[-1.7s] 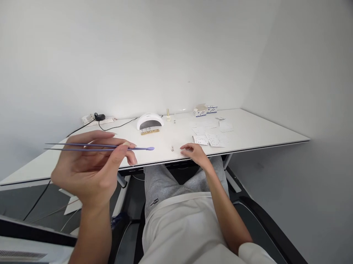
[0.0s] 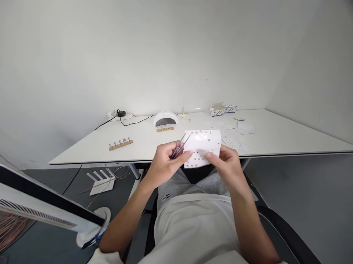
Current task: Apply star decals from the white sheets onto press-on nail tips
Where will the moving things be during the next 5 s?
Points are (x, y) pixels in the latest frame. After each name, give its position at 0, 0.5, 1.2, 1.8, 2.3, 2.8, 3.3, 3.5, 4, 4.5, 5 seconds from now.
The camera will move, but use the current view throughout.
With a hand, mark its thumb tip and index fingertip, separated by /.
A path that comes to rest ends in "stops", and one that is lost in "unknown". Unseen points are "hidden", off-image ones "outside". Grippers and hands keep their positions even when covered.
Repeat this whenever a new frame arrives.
purple tweezers: (179, 147) (185, 143) (190, 153) (188, 151) (190, 155) stops
left hand: (193, 151)/(177, 160) (183, 146)/(189, 149) (192, 157)/(195, 153) (190, 153)/(194, 151) (192, 157)/(194, 156) stops
right hand: (203, 152)/(201, 142) (211, 145)/(204, 147) (210, 147)/(204, 142) (212, 147)/(209, 154) (212, 149)/(209, 157) (212, 150)/(209, 158) (211, 150)/(209, 159) (211, 150)/(210, 161) (211, 150)/(210, 162) (211, 150)/(215, 165) (210, 150)/(218, 167)

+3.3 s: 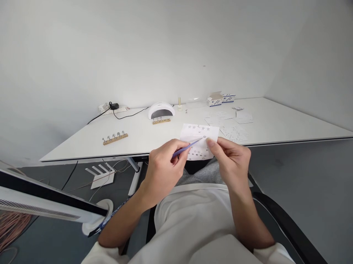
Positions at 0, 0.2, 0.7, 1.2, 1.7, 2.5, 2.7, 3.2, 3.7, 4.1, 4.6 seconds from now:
white star decal sheet: (199, 142) (199, 142) (198, 142) (198, 142) (198, 143) (198, 147) (200, 151) (200, 154) stops
left hand: (188, 150)/(189, 150) (188, 150)/(189, 150) (188, 150)/(190, 150) (189, 151)/(190, 150) (190, 151)/(190, 150) (182, 148)/(188, 142) (181, 150)/(188, 146) (177, 149)/(188, 149) stops
right hand: (209, 141)/(206, 151) (208, 141)/(207, 153) (208, 141)/(208, 154) (208, 141)/(212, 157) (207, 142)/(216, 159) (209, 143)/(218, 158) (211, 144)/(220, 160) (211, 146)/(222, 163) (211, 146)/(223, 163) (210, 145)/(226, 162) (211, 147)/(223, 165)

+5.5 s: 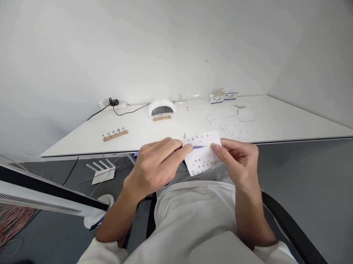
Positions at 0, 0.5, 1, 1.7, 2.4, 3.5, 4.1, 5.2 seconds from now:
purple tweezers: (183, 148) (182, 147) (180, 148) (176, 146) (176, 145) (171, 139) (165, 136) (166, 101)
white star decal sheet: (202, 153) (202, 151) (203, 150) (203, 148) (204, 150) (215, 144) (228, 132) (199, 101)
left hand: (178, 149)/(190, 149) (181, 150)/(190, 146) (184, 152)/(192, 149) (182, 150)/(189, 147) (180, 148)/(187, 145) (168, 142)/(176, 139) (163, 140)/(169, 135) (172, 103)/(172, 105)
right hand: (214, 145)/(228, 164) (211, 145)/(214, 157) (209, 141)/(214, 153) (216, 142)/(210, 140) (218, 141)/(214, 137) (230, 135)/(226, 133) (241, 127)/(240, 123) (207, 94)/(203, 93)

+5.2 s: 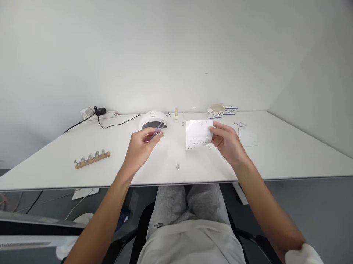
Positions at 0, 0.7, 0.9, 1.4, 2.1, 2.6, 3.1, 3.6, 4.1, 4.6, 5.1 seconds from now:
purple tweezers: (156, 131) (178, 119) (176, 120) (173, 122) (176, 128) (176, 131) (172, 126) (184, 143) stops
white star decal sheet: (199, 134) (191, 127) (191, 127) (196, 123) (193, 129) (188, 130) (188, 131) (186, 140) stops
left hand: (163, 135)/(164, 135) (183, 119)/(182, 126) (181, 119)/(180, 125) (176, 121)/(177, 126) (180, 127)/(180, 129) (183, 128)/(179, 133) (178, 127)/(178, 126) (185, 143)/(183, 146) stops
right hand: (210, 127)/(204, 124) (197, 120)/(195, 126) (197, 120)/(196, 127) (202, 120)/(205, 124) (198, 130)/(193, 124) (195, 132)/(189, 127) (194, 129)/(194, 134) (191, 135)/(187, 136) stops

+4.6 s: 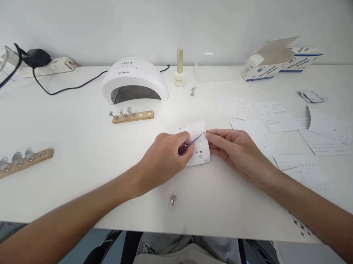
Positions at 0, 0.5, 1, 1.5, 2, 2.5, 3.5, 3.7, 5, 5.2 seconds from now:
purple tweezers: (188, 146) (188, 145) (189, 146) (189, 145) (188, 146) (188, 145) (184, 136) (185, 137) stops
left hand: (189, 145)/(184, 154) (189, 146)/(183, 156) (190, 145)/(184, 155) (190, 146)/(184, 156) (189, 145)/(183, 155) (189, 145)/(183, 154) (189, 136)/(190, 141) (187, 138)/(189, 141) (184, 140)/(186, 147) (184, 139)/(184, 147)

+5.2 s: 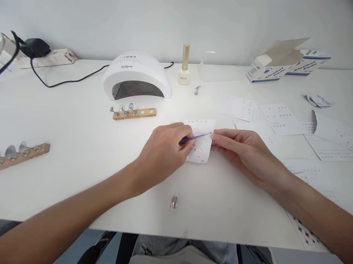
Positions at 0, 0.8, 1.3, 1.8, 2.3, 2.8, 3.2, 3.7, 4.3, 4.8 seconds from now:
purple tweezers: (190, 139) (191, 136) (189, 138) (190, 138) (190, 140) (190, 140) (190, 139) (191, 139) (189, 137) (184, 130)
left hand: (187, 139)/(188, 148) (196, 136)/(195, 141) (194, 138)/(193, 142) (194, 138)/(194, 142) (197, 140)/(196, 143) (196, 140)/(195, 145) (194, 139)/(194, 146) (191, 139)/(193, 146) (190, 137)/(191, 139) (189, 131)/(188, 133)
right hand: (216, 130)/(203, 132) (211, 140)/(202, 133) (210, 140)/(203, 130) (209, 141)/(203, 130) (208, 141)/(204, 132) (208, 139)/(208, 140) (211, 139)/(204, 131) (213, 137)/(206, 133) (213, 137)/(206, 133) (216, 132)/(209, 133)

